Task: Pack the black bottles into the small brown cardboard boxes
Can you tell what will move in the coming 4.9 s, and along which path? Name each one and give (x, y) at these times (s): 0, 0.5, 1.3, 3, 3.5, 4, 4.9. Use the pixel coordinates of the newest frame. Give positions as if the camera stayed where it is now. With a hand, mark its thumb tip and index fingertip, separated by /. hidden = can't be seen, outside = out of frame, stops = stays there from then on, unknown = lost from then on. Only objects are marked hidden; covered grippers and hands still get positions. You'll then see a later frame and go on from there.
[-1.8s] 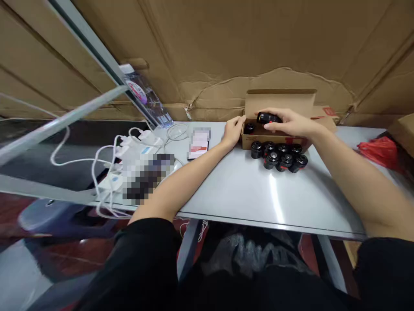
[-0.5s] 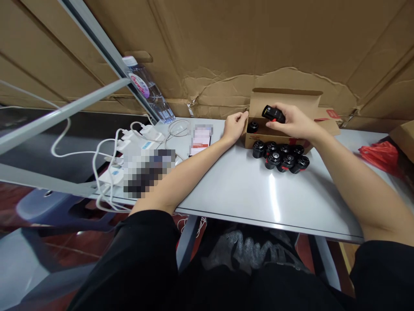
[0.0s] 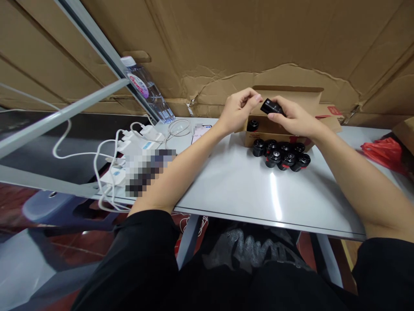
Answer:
black bottle with red label: (272, 108) (273, 111) (272, 113) (253, 129) stops
black bottle with red label: (258, 147) (258, 147) (258, 147) (258, 147) (254, 147) (263, 129) (272, 106)
left hand: (264, 92)/(257, 104) (275, 105)/(266, 101) (272, 105)/(263, 104) (250, 122)/(256, 128) (248, 121)/(257, 124) unknown
right hand: (263, 118)/(263, 111) (261, 123)/(259, 108) (260, 124)/(259, 112) (264, 134)/(265, 133) (248, 148)/(252, 140) (263, 137)/(255, 122) (261, 106)/(259, 103)

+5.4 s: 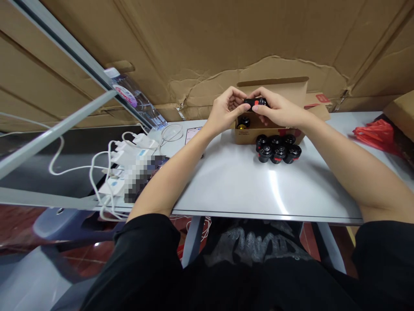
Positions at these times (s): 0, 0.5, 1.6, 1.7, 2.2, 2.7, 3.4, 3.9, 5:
black bottle with red label: (256, 103) (255, 109) (258, 114) (259, 114) (265, 117) (255, 124) stops
black bottle with red label: (265, 154) (265, 154) (265, 154) (265, 154) (265, 154) (265, 154) (265, 154) (256, 160) (246, 126)
left hand: (257, 102)/(249, 101) (244, 109)/(236, 115) (236, 116)/(235, 113) stops
right hand: (245, 108)/(244, 103) (252, 112)/(250, 109) (256, 114)/(253, 115) (256, 116)/(253, 114) (256, 126)/(257, 114) (253, 123)/(255, 127) (262, 143)/(271, 134) (259, 161)/(256, 162) (247, 137)/(247, 124)

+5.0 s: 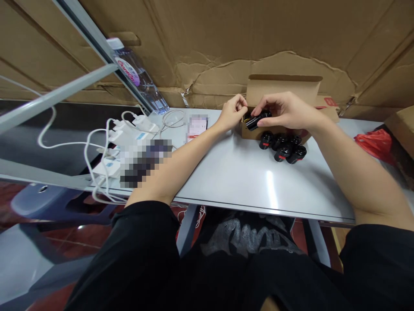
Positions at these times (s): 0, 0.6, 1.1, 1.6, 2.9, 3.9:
black bottle with red label: (257, 119) (263, 100) (262, 107) (266, 96) hidden (261, 114)
left hand: (243, 110)/(244, 108) (251, 89)/(252, 101) (261, 88)/(256, 105) (250, 83)/(249, 99) (252, 99)/(250, 101) (250, 108)/(247, 109)
right hand: (255, 132)/(256, 118) (257, 106)/(272, 96) (255, 124)/(259, 100) (257, 110)/(259, 89) unknown

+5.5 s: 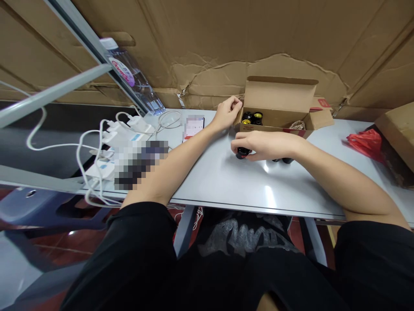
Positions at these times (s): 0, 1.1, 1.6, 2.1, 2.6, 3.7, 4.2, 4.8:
black bottle with red label: (243, 151) (276, 115) (280, 108) (281, 109) (278, 110) (281, 114) (274, 115) (272, 116)
left hand: (243, 101)/(240, 107) (244, 106)/(243, 115) (244, 106)/(246, 115) stops
right hand: (250, 154)/(241, 156) (265, 122)/(266, 113) (272, 118)/(277, 104) (270, 115)/(274, 107) (269, 122)/(273, 108) (271, 122)/(271, 115) (267, 124)/(265, 114) (270, 124)/(265, 114)

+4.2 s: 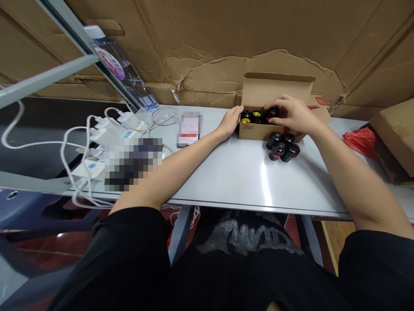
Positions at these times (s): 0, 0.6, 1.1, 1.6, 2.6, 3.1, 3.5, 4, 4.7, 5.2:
black bottle with red label: (277, 151) (277, 151) (277, 151) (277, 151) (261, 155) (284, 107) stops
right hand: (265, 122)/(263, 112) (268, 121)/(263, 112) (268, 122)/(263, 114) (266, 120)/(270, 116) (258, 159)/(262, 156) (269, 118)/(269, 109) (273, 112)/(275, 102) (273, 117)/(274, 104) stops

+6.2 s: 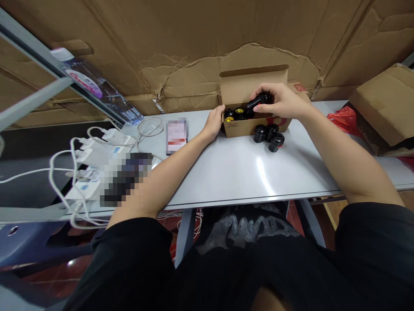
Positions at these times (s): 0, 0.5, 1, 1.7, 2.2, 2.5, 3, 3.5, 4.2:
black bottle with red label: (260, 101) (260, 100) (256, 113) (255, 115) stops
black bottle with red label: (260, 133) (260, 133) (260, 133) (260, 133) (259, 137) (254, 135) (235, 142) (242, 137) (269, 95)
right hand: (251, 114)/(253, 102) (255, 111)/(250, 92) (254, 119)/(248, 110) (254, 117)/(249, 115) (249, 128)/(254, 124) (254, 131)/(248, 129) (241, 146)/(232, 142) (237, 145)/(236, 139) (260, 100)/(262, 95)

